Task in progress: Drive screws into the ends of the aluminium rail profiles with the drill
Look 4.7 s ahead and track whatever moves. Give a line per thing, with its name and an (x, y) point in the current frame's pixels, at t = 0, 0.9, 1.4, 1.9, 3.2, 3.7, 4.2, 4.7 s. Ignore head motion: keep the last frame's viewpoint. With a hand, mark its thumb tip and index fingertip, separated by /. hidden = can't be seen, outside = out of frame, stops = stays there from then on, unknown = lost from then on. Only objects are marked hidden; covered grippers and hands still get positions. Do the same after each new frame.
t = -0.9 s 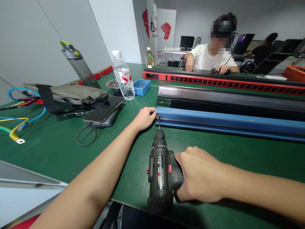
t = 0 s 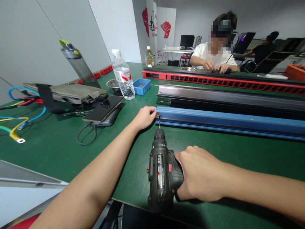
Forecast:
black cordless drill: (161, 170) (161, 170) (162, 170) (162, 171) (162, 170) (162, 175) (166, 189) (167, 189)
left hand: (158, 112)/(158, 118) (157, 113)/(157, 118) (158, 113)/(158, 118) (158, 113)/(158, 118) (157, 113)/(157, 118) (157, 115)/(157, 120) (158, 120)/(158, 126) (160, 119)/(159, 125)
right hand: (181, 193)/(184, 180) (180, 192)/(184, 179) (181, 192)/(183, 178) (181, 193)/(184, 179) (179, 192)/(183, 178) (182, 200)/(185, 182) (188, 225)/(191, 195) (189, 221)/(191, 199)

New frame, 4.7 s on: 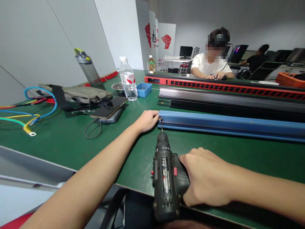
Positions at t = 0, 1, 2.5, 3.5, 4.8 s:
black cordless drill: (166, 175) (164, 173) (165, 172) (165, 171) (163, 170)

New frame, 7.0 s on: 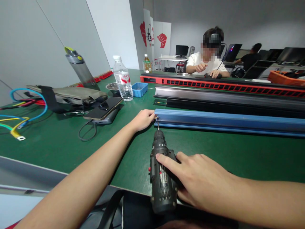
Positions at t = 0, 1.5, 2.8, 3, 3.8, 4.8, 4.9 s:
right hand: (175, 184)/(156, 157) (179, 188)/(152, 153) stops

